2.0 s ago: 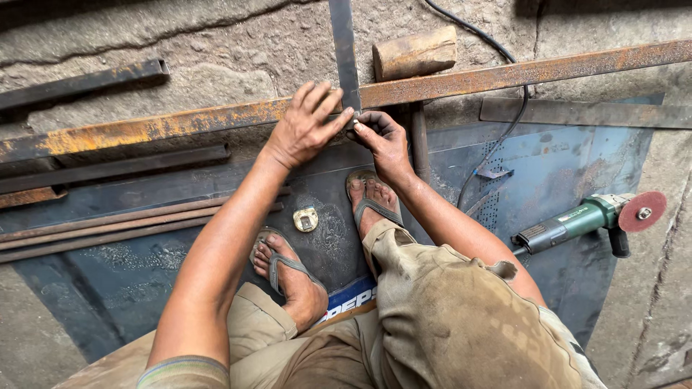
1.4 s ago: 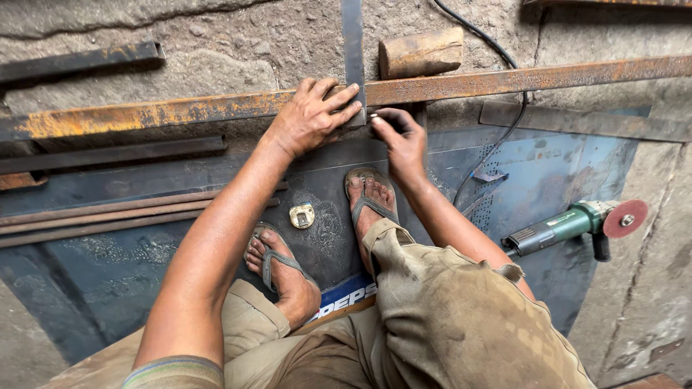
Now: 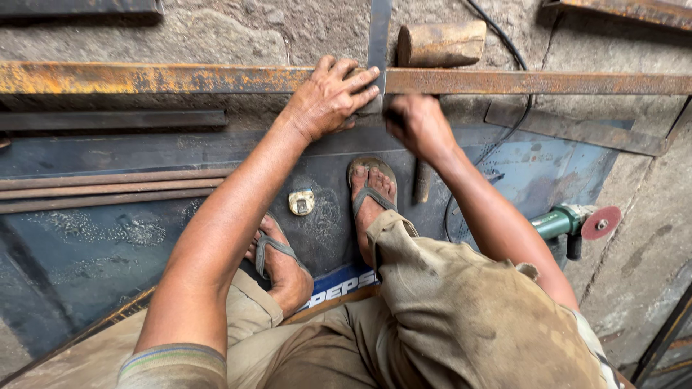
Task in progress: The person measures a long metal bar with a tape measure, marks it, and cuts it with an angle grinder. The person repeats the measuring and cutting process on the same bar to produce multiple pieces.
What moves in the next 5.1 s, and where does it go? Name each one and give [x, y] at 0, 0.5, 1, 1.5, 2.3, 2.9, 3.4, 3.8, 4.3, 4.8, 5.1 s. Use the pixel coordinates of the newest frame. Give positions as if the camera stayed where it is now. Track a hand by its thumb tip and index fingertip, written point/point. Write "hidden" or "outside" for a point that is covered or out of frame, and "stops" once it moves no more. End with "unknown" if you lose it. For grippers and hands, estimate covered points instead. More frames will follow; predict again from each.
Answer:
long rusty square metal bar: [303, 80] [303, 80] [303, 80] [303, 80] [303, 80] [303, 80] [380, 96] [395, 108] [415, 100] [411, 98] [394, 79]
small steel try square: [377, 50] [377, 45] [377, 47] [385, 52] [314, 139] [334, 171] stops
small white chalk piece: [387, 74] [387, 74] [385, 124] [383, 167] [399, 174] hidden hidden hidden hidden hidden hidden
left hand: [351, 124]/[376, 90] [351, 123]/[375, 93] [350, 122]/[375, 90] [358, 104]/[368, 87] [287, 134]/[284, 121] [256, 109]/[234, 86] [242, 110]/[217, 79] [349, 129]/[325, 105] [401, 124]/[387, 93] [401, 121]/[384, 88] [363, 142]/[381, 96]
right hand: [390, 122]/[391, 113] [391, 75]/[394, 66] [385, 105]/[391, 101] [386, 168]/[386, 159] [402, 177]/[403, 170] [348, 135]/[353, 120] [418, 171]/[436, 173] [419, 171]/[435, 173] [415, 168]/[432, 171] [413, 168]/[429, 170] [412, 164]/[428, 162]

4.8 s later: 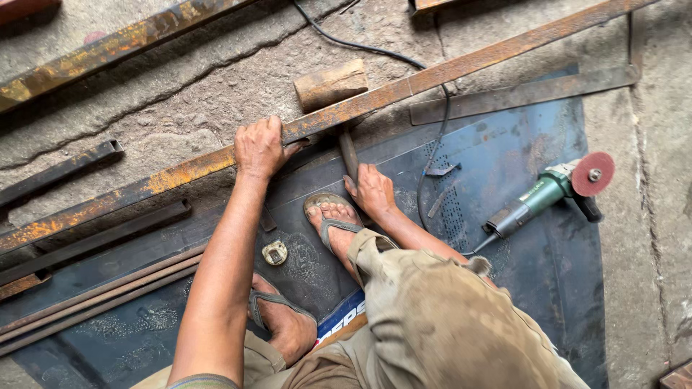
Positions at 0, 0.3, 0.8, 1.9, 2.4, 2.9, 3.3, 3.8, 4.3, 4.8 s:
long rusty square metal bar: [314, 123] [292, 116] stops
green angle grinder with red disc: [545, 192] [545, 192] [545, 192] [502, 173] [413, 101] [422, 115] [416, 120] [420, 127] [415, 125] [414, 124]
left hand: [304, 145]/[273, 128] [274, 176]/[262, 135] [139, 253]/[127, 223] [250, 184]/[252, 158] [402, 194]/[390, 151] [395, 208]/[387, 167] [397, 212]/[387, 174] [265, 139]/[238, 120] stops
right hand: [345, 178]/[361, 173] [350, 174]/[364, 166] [348, 171]/[361, 159] [486, 176]/[491, 170] [407, 106]/[401, 87] [415, 120]/[407, 115] [402, 133]/[402, 126] [404, 147]/[417, 121] [400, 146]/[411, 118] [399, 146]/[409, 120]

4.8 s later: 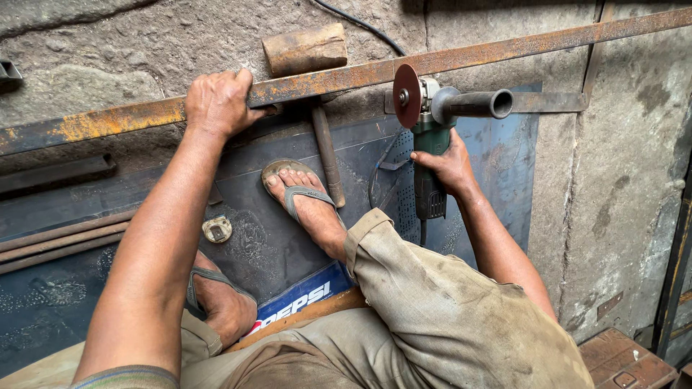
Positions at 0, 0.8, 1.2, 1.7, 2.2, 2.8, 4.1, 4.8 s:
green angle grinder with red disc: [431, 136] [433, 132] [432, 127] [431, 126] [432, 126] [432, 124] [434, 119] [444, 122]
left hand: [266, 115]/[241, 87] [268, 115]/[242, 89] [269, 117]/[240, 91] [270, 116]/[241, 90] [269, 116]/[242, 90] [269, 117]/[243, 91] [268, 116]/[244, 91] [251, 110]/[235, 82]
right hand: [415, 156]/[428, 131] [415, 150]/[428, 125] [415, 145]/[428, 125] [415, 144]/[427, 124] [416, 144]/[429, 123] [415, 142]/[429, 121] [416, 136]/[428, 111] [425, 138]/[438, 114]

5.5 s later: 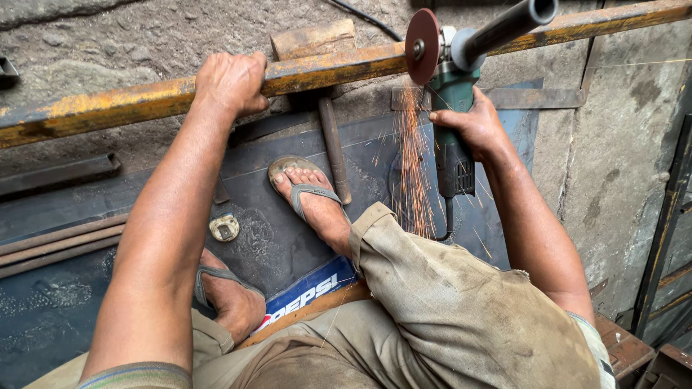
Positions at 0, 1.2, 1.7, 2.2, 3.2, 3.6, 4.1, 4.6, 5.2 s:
green angle grinder with red disc: [452, 99] [447, 106] [446, 108] [444, 111] [460, 135] [453, 109] [450, 99] stops
left hand: [262, 104]/[248, 76] [260, 103]/[248, 72] [257, 101]/[249, 75] [258, 102]/[247, 74] [250, 77]/[249, 73] [253, 109]/[247, 80] stops
right hand: [434, 116]/[446, 93] [430, 125]/[441, 102] [429, 127]/[442, 105] [427, 130]/[440, 108] [441, 150]/[457, 126] [435, 125]/[448, 101] [431, 118]/[445, 94] stops

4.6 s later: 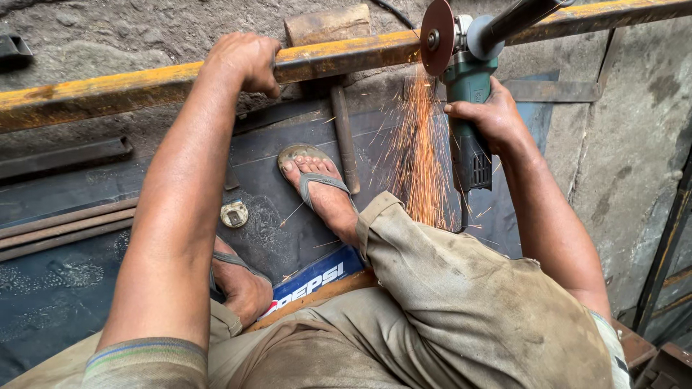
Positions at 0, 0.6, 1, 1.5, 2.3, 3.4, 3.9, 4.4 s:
green angle grinder with red disc: [468, 86] [468, 91] [467, 95] [465, 96] [462, 95] [477, 157] [476, 153] [472, 139]
left hand: [276, 99]/[267, 66] [275, 96]/[270, 59] [275, 96]/[270, 61] [277, 97]/[270, 57] [276, 96]/[270, 59] [272, 60]/[275, 42] [269, 105]/[279, 66] [266, 107]/[262, 64]
right hand: [449, 107]/[463, 84] [450, 110]/[463, 87] [448, 115]/[462, 92] [446, 117]/[460, 94] [444, 116]/[458, 94] [459, 172]/[469, 150] [457, 169]/[470, 145] [452, 156]/[469, 126]

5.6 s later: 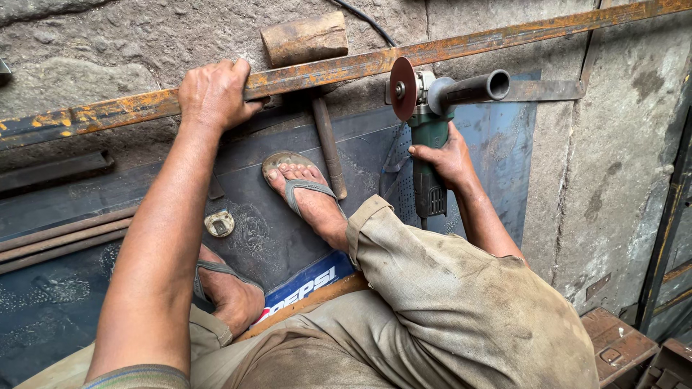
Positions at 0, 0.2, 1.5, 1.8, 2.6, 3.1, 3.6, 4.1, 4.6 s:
long rusty square metal bar: [292, 79] [291, 77] [288, 83] [291, 80] [289, 80] [285, 83] [206, 101] stops
green angle grinder with red disc: [429, 132] [429, 129] [426, 122] [427, 119] [426, 115] [426, 126] [474, 145] [468, 140] [469, 157]
left hand: [261, 107]/[236, 76] [259, 106]/[236, 77] [260, 111]/[239, 83] [260, 109]/[239, 82] [260, 109]/[238, 82] [261, 110]/[240, 82] [322, 127]/[311, 82] [427, 209]/[429, 199] [434, 220]/[412, 192]
right hand: [412, 149]/[426, 122] [413, 146]/[426, 123] [410, 139]/[422, 119] [410, 138]/[424, 118] [409, 132]/[421, 111] [409, 135]/[422, 112] [468, 151]/[458, 139] [469, 138]/[449, 133] [472, 165]/[453, 144]

